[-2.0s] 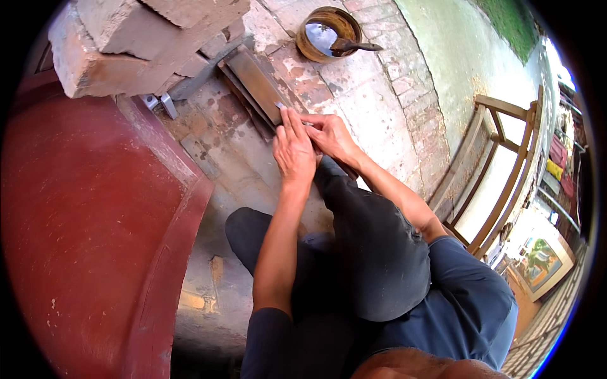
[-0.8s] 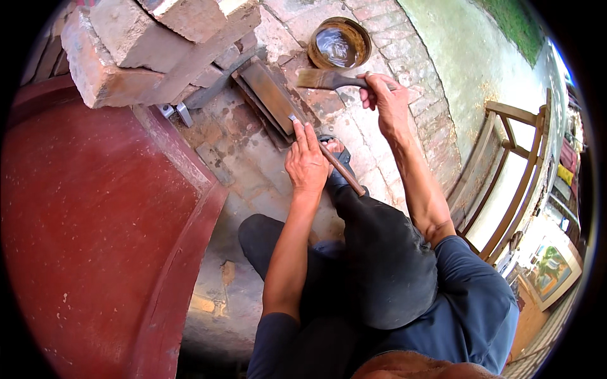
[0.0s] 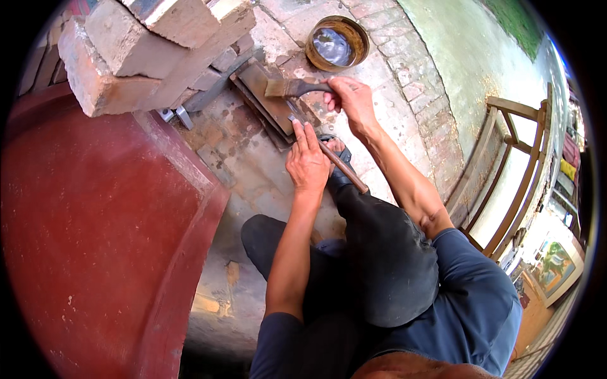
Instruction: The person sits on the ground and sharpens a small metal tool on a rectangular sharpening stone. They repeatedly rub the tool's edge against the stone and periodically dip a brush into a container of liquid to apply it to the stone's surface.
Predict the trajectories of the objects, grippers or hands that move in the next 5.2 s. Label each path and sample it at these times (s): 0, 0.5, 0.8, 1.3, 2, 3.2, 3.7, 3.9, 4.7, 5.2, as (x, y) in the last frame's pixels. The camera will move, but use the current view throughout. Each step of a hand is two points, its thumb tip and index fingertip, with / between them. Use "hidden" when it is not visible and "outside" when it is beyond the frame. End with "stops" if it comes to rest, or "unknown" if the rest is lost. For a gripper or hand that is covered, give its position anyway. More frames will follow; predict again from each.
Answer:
wooden-handled chisel: (329, 153) (332, 149) (330, 146) (328, 133) (344, 143) (341, 140) (343, 140) (344, 143) (343, 140) (339, 138)
dark-handled paintbrush: (303, 87) (360, 50) stops
left hand: (328, 143)/(306, 122) (330, 138)/(307, 120) (322, 140)/(303, 121) (323, 143)/(306, 122) (331, 151)/(296, 120) (327, 150)/(295, 122) (325, 148)/(295, 118) stops
right hand: (333, 76)/(323, 80) (370, 56)/(374, 56) (329, 142)/(324, 121) (326, 137)/(318, 120) (331, 145)/(310, 119) (329, 146)/(308, 121) (331, 142)/(309, 119) (329, 144)/(307, 121) (327, 140)/(308, 116) (326, 145)/(306, 116)

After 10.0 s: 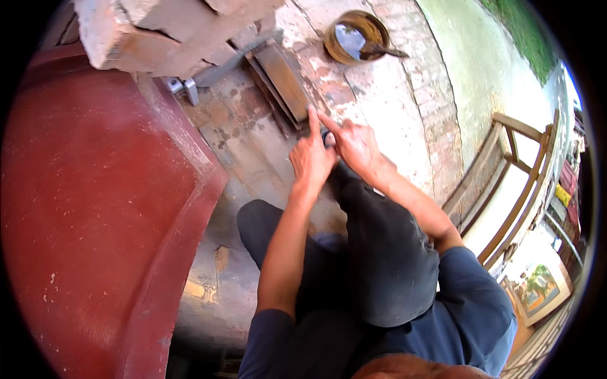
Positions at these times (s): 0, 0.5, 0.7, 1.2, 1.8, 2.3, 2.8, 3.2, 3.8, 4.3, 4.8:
wooden-handled chisel: (353, 136) (354, 138) (344, 126) (354, 144) (348, 134) (351, 137) (347, 134) (351, 140) (344, 134) (352, 133) (351, 135)

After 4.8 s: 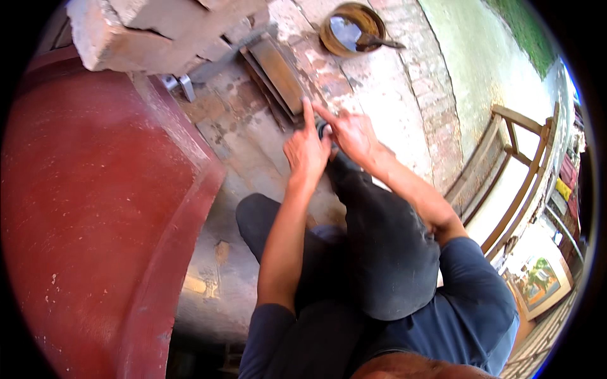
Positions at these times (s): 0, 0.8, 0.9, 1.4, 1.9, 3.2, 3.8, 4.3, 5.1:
wooden-handled chisel: (350, 126) (350, 129) (343, 120) (355, 135) (342, 120) (339, 121) (334, 114) (340, 129) (342, 130)
left hand: (328, 134)/(303, 99) (329, 135)/(302, 100) (324, 125)/(296, 91) (333, 145)/(309, 108) (324, 127)/(296, 94) (321, 144)/(310, 108) (324, 134)/(303, 99) (330, 147)/(312, 109) (334, 145)/(313, 106)
right hand: (334, 131)/(316, 103) (334, 131)/(318, 103) (329, 124)/(310, 95) (341, 139)/(323, 109) (329, 122)/(311, 97) (329, 116)/(324, 117) (326, 108)/(324, 108) (328, 121)/(325, 119) (331, 120)/(327, 120)

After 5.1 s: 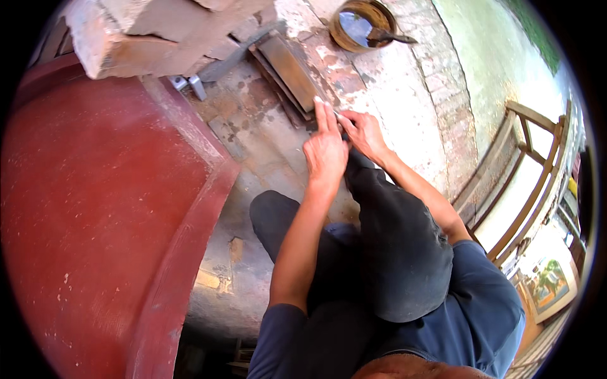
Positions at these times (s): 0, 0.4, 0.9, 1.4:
wooden-handled chisel: (353, 127) (345, 119) (353, 125) (347, 116)
left hand: (345, 143)/(323, 104) (337, 132)/(314, 97) (346, 146)/(322, 108) (339, 132)/(315, 94)
right hand: (341, 117)/(338, 117) (332, 109)/(332, 107) (341, 117)/(340, 116) (334, 106)/(334, 103)

